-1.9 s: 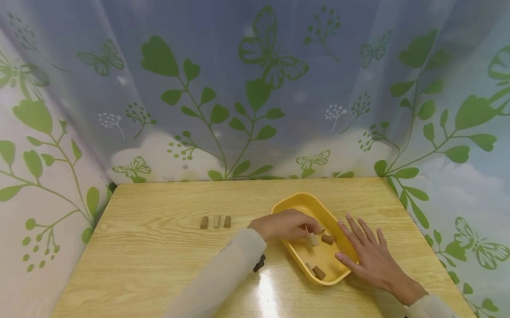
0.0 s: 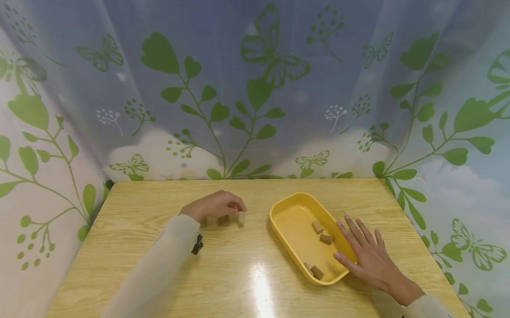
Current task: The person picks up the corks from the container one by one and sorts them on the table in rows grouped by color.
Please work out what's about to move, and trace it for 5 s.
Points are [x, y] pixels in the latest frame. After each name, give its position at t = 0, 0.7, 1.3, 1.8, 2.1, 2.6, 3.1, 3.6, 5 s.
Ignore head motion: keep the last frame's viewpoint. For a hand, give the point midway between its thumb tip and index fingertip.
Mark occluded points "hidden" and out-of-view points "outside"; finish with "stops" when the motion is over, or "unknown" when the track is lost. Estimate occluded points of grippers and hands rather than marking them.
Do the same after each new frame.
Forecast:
left hand: [243, 210] [243, 212] [245, 215] [243, 218] [243, 218] [243, 217] [244, 213] [264, 212] [312, 253]

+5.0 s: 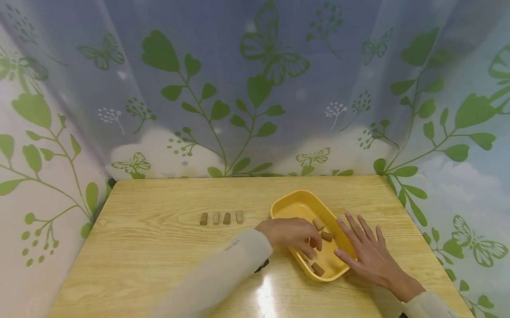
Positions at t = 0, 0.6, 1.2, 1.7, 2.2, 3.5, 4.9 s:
dark brown cork: [317, 269] [317, 270] [318, 268] [315, 249] [292, 225] hidden [200, 237]
left hand: [313, 250] [314, 261] [315, 263] [310, 243] [289, 223] [223, 213] [205, 235]

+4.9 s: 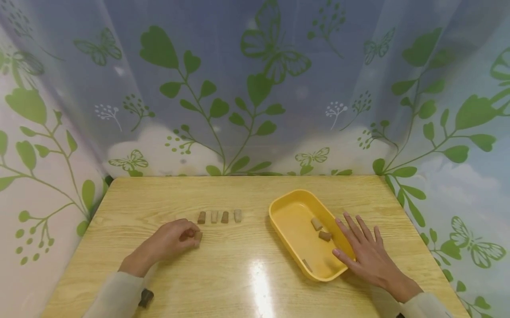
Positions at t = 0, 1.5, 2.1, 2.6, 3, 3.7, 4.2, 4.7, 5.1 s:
left hand: [203, 234] [202, 232] [202, 233] [205, 228] [223, 220] [260, 215] [286, 220] [305, 232] [312, 247]

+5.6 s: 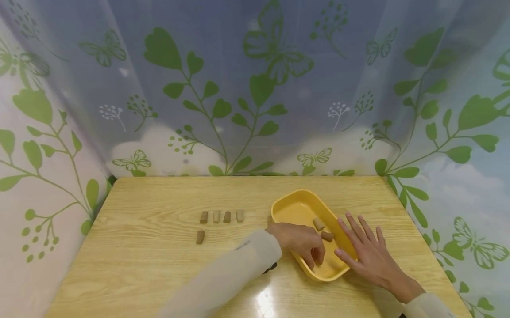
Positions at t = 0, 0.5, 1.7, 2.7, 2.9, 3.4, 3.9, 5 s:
light cork: [310, 264] [310, 265] [288, 220] hidden hidden hidden [219, 228] [214, 235]
left hand: [312, 261] [308, 264] [294, 223] [251, 218] [245, 218] [230, 220] [223, 223] [217, 231]

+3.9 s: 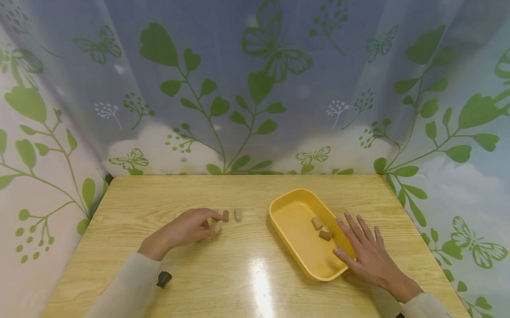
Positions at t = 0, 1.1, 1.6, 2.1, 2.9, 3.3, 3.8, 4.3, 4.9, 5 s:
light cork: [217, 227] [212, 234] [212, 234] [212, 234] hidden hidden hidden [211, 236] stops
left hand: [222, 222] [215, 231] [215, 231] [215, 231] [241, 217] [265, 213] [293, 212] [307, 209] [317, 212] [318, 213]

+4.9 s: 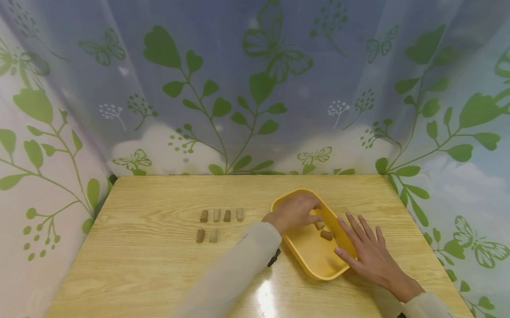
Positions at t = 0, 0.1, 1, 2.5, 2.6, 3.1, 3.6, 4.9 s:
light cork: [320, 224] [320, 224] [319, 221] [308, 213] [304, 212] [275, 208] [244, 212] [226, 233]
left hand: [318, 212] [319, 212] [316, 217] [307, 210] [303, 210] [276, 207] [250, 211] [230, 228]

